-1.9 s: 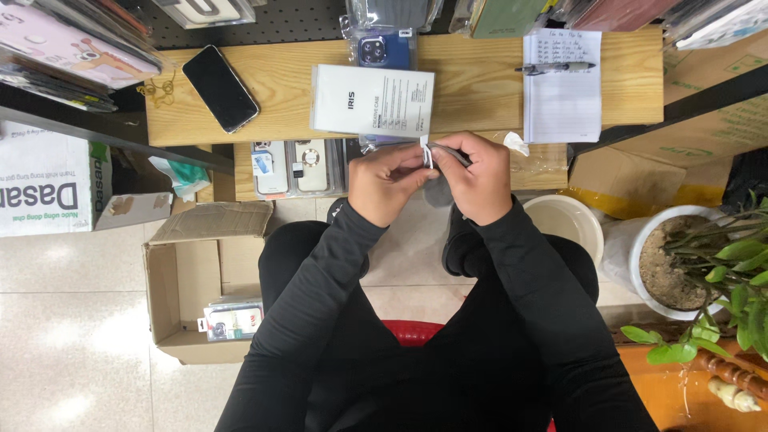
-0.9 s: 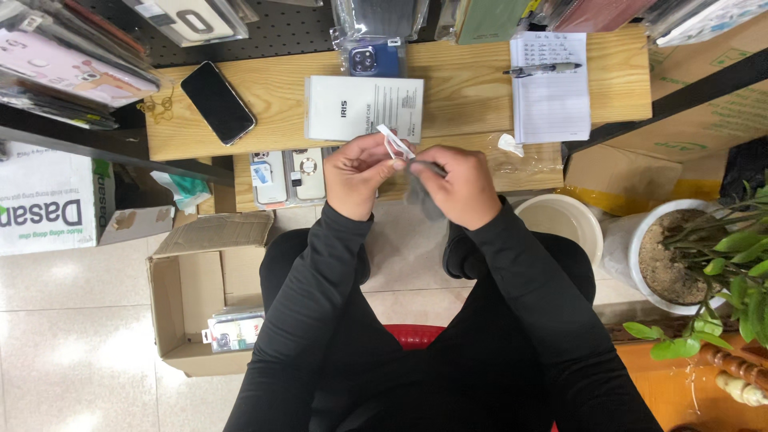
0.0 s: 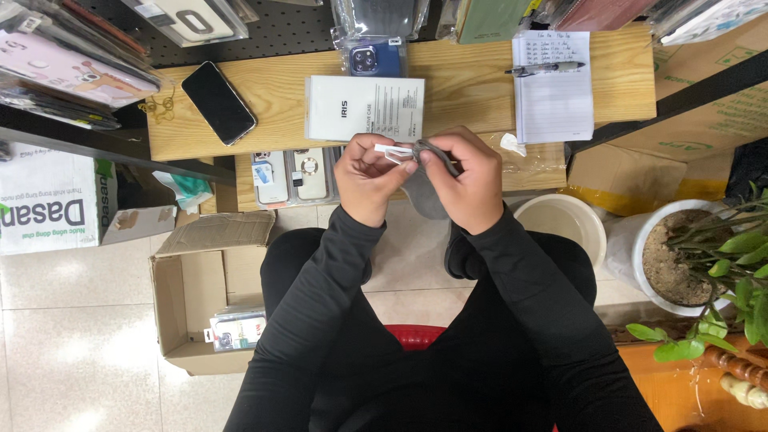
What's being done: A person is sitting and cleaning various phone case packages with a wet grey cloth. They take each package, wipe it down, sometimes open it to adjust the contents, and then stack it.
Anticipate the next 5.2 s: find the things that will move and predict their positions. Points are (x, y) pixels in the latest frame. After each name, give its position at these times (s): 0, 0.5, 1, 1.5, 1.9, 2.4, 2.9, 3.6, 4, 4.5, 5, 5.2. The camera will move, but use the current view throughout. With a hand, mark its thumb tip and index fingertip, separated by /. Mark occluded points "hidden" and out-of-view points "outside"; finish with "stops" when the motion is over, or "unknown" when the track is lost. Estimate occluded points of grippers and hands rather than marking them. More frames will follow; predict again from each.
grey cleaning cloth: (428, 186) (434, 180) (433, 185) (431, 180) (466, 154) (453, 172) (452, 179) (454, 154) (405, 127) (414, 133) (403, 137) (414, 138)
small white plastic hang tab: (395, 152) (404, 162) (401, 159) (403, 157) (395, 147) (428, 160) (433, 177) (407, 151) (407, 155) (408, 159) (408, 164) (413, 162)
left hand: (420, 169)/(393, 149) (429, 177)/(401, 158) (426, 175)/(399, 154) (426, 173)/(402, 151) (412, 165)/(391, 130) (434, 188)/(426, 165) (443, 202)/(435, 176) (404, 159)/(404, 157) (413, 167)/(417, 159) (414, 168)/(419, 165) (420, 169)/(422, 170) (425, 168)/(431, 169)
right hand: (428, 154)/(425, 152) (436, 149)/(431, 157) (431, 163)/(425, 161) (450, 144)/(438, 141) (488, 125)/(482, 119) (441, 152)/(432, 145) (443, 150)/(438, 147) (469, 128)/(468, 115) (415, 172)/(412, 146) (418, 174)/(412, 150) (424, 171)/(421, 144) (423, 164)/(421, 135)

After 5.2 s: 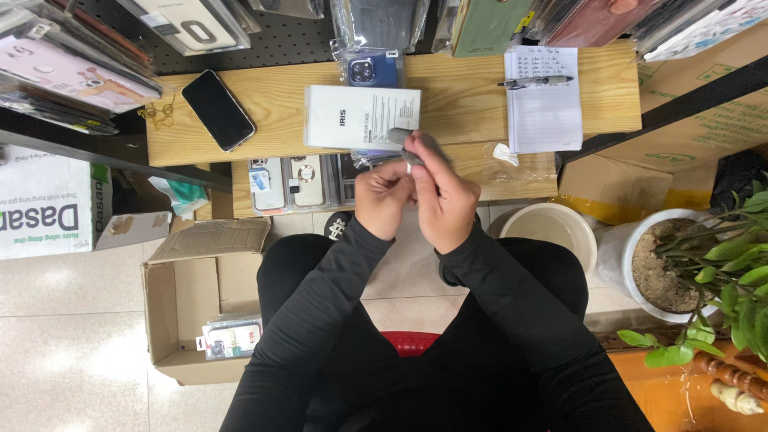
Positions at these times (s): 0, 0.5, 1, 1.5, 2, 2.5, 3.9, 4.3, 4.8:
grey cleaning cloth: (410, 144) (409, 184) (429, 173) (424, 180) (427, 181) (426, 188) (437, 190) (421, 179) (428, 182)
small white plastic hang tab: (409, 168) (375, 141) (415, 155) (404, 157) (417, 178) (417, 172) (425, 176) (406, 160) (418, 166)
left hand: (421, 174)/(426, 175) (383, 152)/(378, 146) (418, 167)/(417, 164) (414, 168)/(401, 153) (432, 198)/(408, 146) (436, 195)/(404, 154) (442, 201)/(417, 158) (426, 185)/(394, 145) (437, 189)/(408, 147)
right hand: (419, 169)/(417, 142) (431, 159)/(421, 146) (441, 148)/(439, 140) (434, 156)/(420, 151) (420, 159)/(419, 147) (415, 162)/(413, 157) (421, 162)/(423, 163) (422, 170)/(415, 155) (421, 157)/(420, 159)

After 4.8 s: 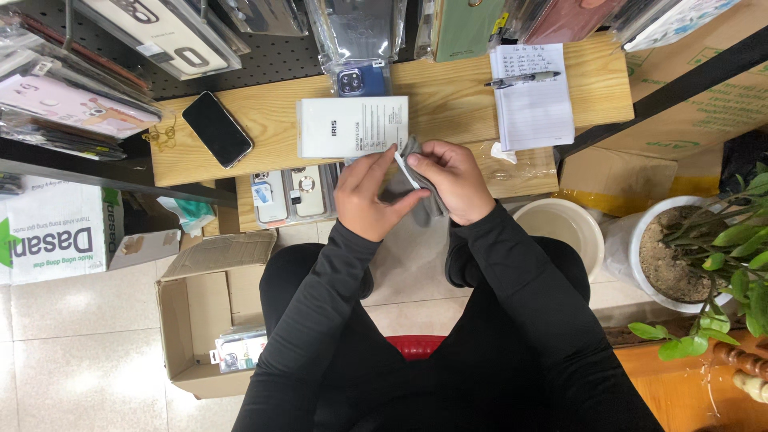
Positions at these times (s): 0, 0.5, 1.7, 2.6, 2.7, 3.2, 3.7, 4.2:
grey cleaning cloth: (418, 186) (411, 176) (403, 179) (425, 165) (435, 165) (454, 115) (443, 120) (443, 120)
small white plastic hang tab: (407, 170) (393, 162) (367, 162) (404, 175) (417, 173) (349, 143) (356, 151) (399, 143)
left hand: (427, 192)/(395, 153) (399, 170)/(396, 165) (344, 163)/(344, 156) (393, 165)/(397, 160) (403, 164)/(409, 159) (327, 147)/(330, 142) (333, 146)/(335, 142) (301, 144)/(278, 133)
right hand: (411, 162)/(410, 163) (408, 173)/(404, 159) (401, 174)/(400, 163) (449, 143)/(446, 147) (455, 138)/(458, 155) (422, 138)/(427, 114) (389, 161)/(393, 132) (408, 162)/(408, 148)

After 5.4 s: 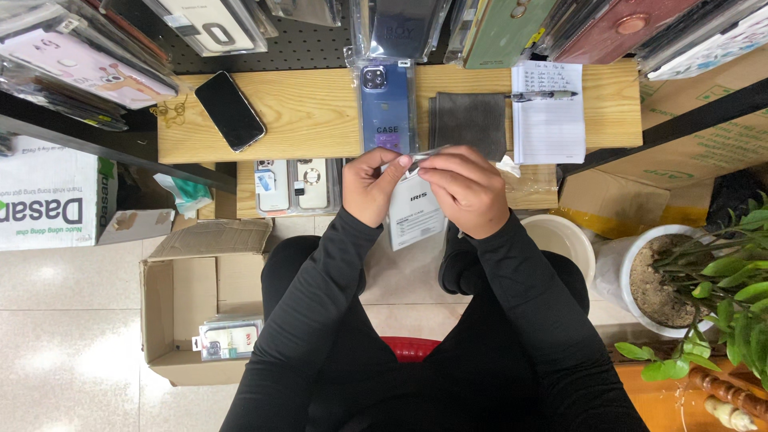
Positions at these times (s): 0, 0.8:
white IRIS phone case package: (414, 206) (425, 194)
left hand: (409, 161)/(409, 169) (427, 185)/(416, 165)
right hand: (428, 170)/(421, 181) (428, 175)/(446, 148)

